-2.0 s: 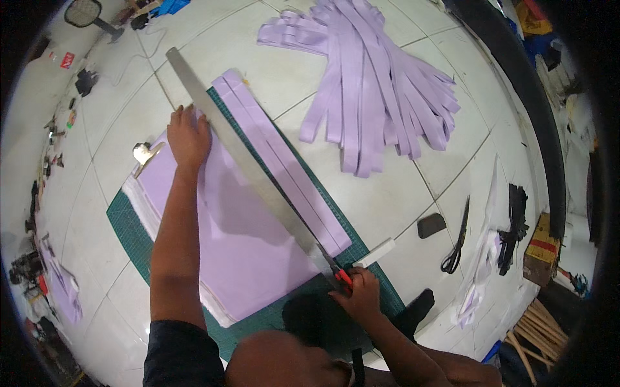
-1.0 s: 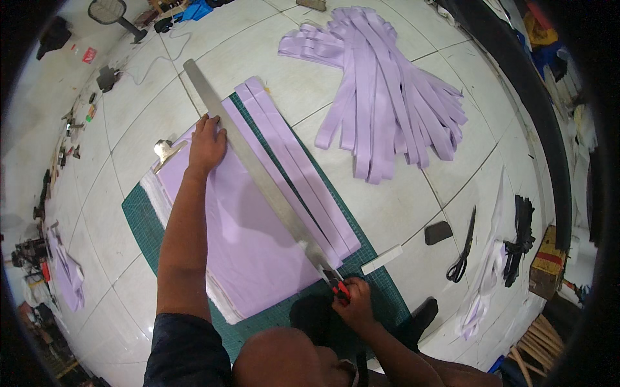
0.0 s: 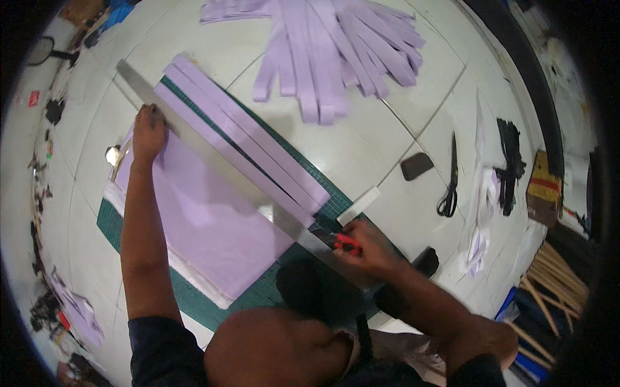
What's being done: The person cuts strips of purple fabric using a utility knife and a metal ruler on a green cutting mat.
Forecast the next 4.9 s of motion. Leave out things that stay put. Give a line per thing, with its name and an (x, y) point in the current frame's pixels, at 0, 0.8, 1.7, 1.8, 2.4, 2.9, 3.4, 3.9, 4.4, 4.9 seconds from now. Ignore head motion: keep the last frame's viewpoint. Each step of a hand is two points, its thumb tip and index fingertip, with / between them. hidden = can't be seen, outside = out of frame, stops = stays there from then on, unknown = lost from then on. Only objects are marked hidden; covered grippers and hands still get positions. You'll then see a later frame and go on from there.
red utility knife: (341, 242) (431, 175) (366, 202) (367, 200) (402, 178) (402, 150) (367, 179) (364, 182) (370, 181) (340, 138)
long metal ruler: (234, 178) (255, 194) (255, 194) (255, 194) (255, 194) (255, 194) (253, 187) (257, 186) (248, 182) (233, 160)
short white measuring strip: (358, 206) (358, 206) (358, 206) (359, 209) (390, 203) (388, 207) (334, 207) (329, 209) (335, 207) (287, 168)
left hand: (158, 118)/(153, 106) (270, 250)/(259, 234) (284, 299)/(276, 287) (285, 297)/(278, 285) (292, 290)/(284, 278) (266, 229)/(233, 204) (284, 225)/(244, 183) (287, 224)/(245, 182) (266, 200)/(228, 169) (172, 116)/(158, 107)
right hand: (341, 254)/(346, 232) (437, 193)/(440, 178) (376, 200)/(373, 189) (378, 199)/(375, 188) (400, 198)/(390, 178) (394, 175)/(390, 156) (350, 190)/(353, 177) (347, 193)/(352, 181) (353, 192)/(358, 179) (317, 148)/(324, 139)

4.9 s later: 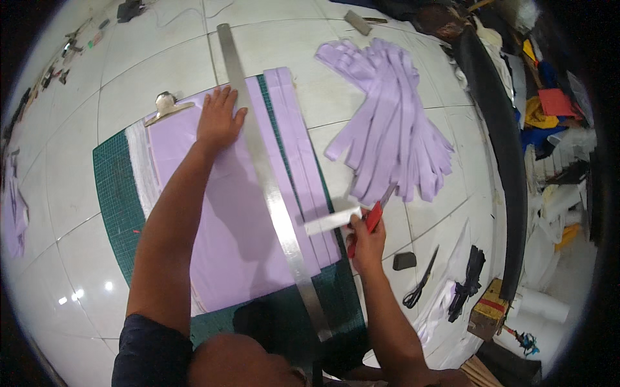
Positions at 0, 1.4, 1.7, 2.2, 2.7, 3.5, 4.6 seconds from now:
red utility knife: (373, 218) (310, 78) (310, 78) (325, 77) (379, 246) (361, 262) (386, 265)
long metal ruler: (268, 184) (261, 136) (261, 137) (264, 147) (277, 190) (279, 211) (290, 206)
short white measuring strip: (331, 222) (277, 84) (277, 85) (287, 78) (342, 253) (329, 266) (358, 275)
left hand: (241, 108)/(233, 89) (245, 113)/(242, 97) (246, 113)/(243, 97) (246, 113)/(243, 97) (250, 114)/(240, 95) (241, 140)/(235, 87) (259, 165)/(249, 142)
right hand: (353, 217)/(358, 211) (294, 80)/(300, 80) (294, 81)/(300, 81) (307, 74)/(312, 75) (365, 246)/(366, 240) (349, 262)/(350, 256) (377, 269)/(383, 264)

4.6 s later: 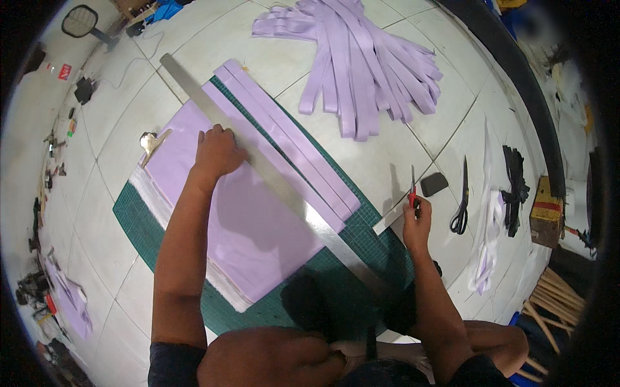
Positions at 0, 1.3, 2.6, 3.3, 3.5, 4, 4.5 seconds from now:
red utility knife: (413, 196) (273, 166) (267, 156) (354, 251) (366, 254) (425, 213) (407, 217)
long metal ruler: (271, 176) (254, 171) stops
left hand: (244, 156)/(228, 141) (259, 180)/(232, 121) (262, 182)/(233, 123) (256, 181)/(232, 123) (257, 179)/(234, 120) (251, 184)/(228, 123) (248, 183)/(227, 122)
right hand: (406, 204)/(410, 196) (286, 180)/(288, 176) (279, 173)/(280, 166) (361, 265)/(366, 258) (378, 266)/(384, 259) (432, 222)/(437, 206) (420, 225)/(424, 210)

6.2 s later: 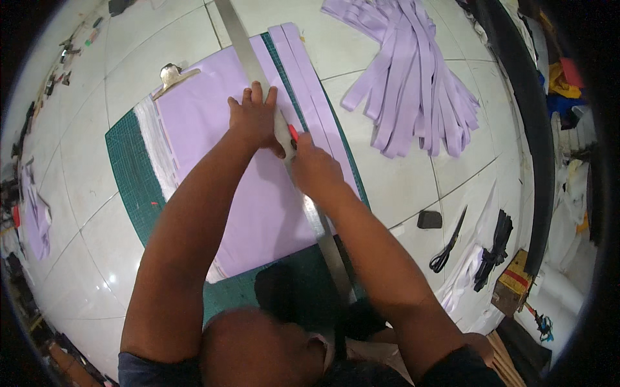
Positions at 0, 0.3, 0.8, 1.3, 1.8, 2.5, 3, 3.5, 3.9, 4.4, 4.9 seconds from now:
red utility knife: (293, 133) (309, 178) (353, 268) (293, 138) (294, 141) (359, 263) (344, 181) (263, 61) (259, 57) (293, 141) (291, 86)
left hand: (277, 160)/(271, 90) (274, 159)/(270, 91) (275, 157)/(271, 89) (277, 161)/(271, 91) (275, 160)/(271, 90) (272, 158)/(268, 89) (257, 108)/(240, 55) (259, 114)/(242, 57) stops
right hand: (300, 158)/(304, 149) (315, 200)/(323, 191) (357, 282)/(364, 278) (301, 164)/(307, 157) (302, 164)/(307, 155) (361, 283)/(371, 275) (340, 203)/(350, 197) (268, 82)/(276, 74) (264, 77)/(270, 70) (303, 160)/(307, 157) (291, 107)/(301, 103)

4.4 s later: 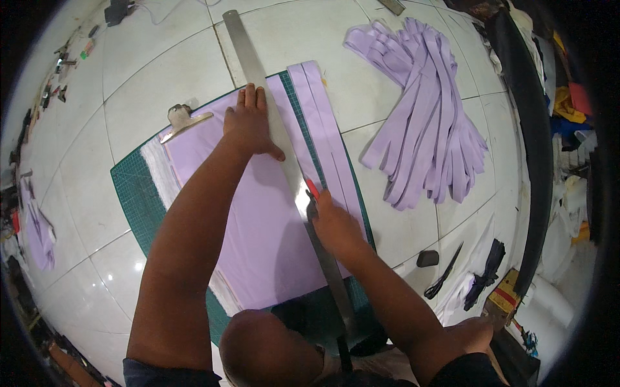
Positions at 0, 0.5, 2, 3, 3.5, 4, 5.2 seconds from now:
red utility knife: (312, 190) (314, 135) (325, 175) (281, 103) (331, 228) (292, 102) (343, 270)
right hand: (322, 211)/(325, 206) (314, 160)/(323, 153) (325, 199)/(333, 192) (287, 128)/(293, 118) (337, 252)/(344, 243) (293, 132)/(304, 121) (348, 290)/(355, 282)

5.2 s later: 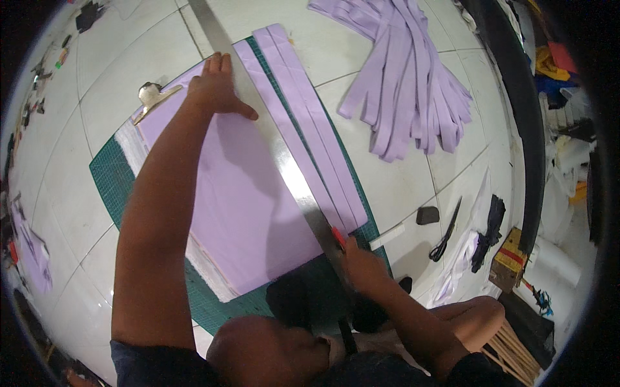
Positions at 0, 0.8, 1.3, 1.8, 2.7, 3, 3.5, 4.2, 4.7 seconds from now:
red utility knife: (337, 236) (367, 274) (368, 277) (338, 252) (325, 261) (319, 260) (324, 259) (380, 248) (406, 231)
long metal ruler: (271, 138) (268, 155) (264, 152) (265, 143) (253, 142) (252, 143) (258, 140) (259, 163) (258, 174)
short white measuring strip: (387, 237) (387, 237) (387, 237) (387, 237) (387, 237) (387, 237) (387, 237) (387, 237) (375, 238)
purple fabric strip: (289, 134) (287, 146) (290, 145) (301, 144) stops
left hand: (247, 118)/(224, 55) (239, 49)/(232, 43) (242, 44)/(234, 36) (213, 69)/(206, 52) (208, 79)/(204, 63) (208, 79)/(205, 63) (225, 86)/(216, 68) (227, 115)/(213, 65) (230, 114)/(215, 76)
right hand: (345, 257)/(351, 248) (361, 290)/(368, 285) (355, 289)/(364, 279) (323, 271)/(343, 257) (318, 276)/(327, 265) (314, 275)/(324, 265) (316, 273)/(327, 264) (365, 248)/(373, 247) (389, 235)/(396, 230)

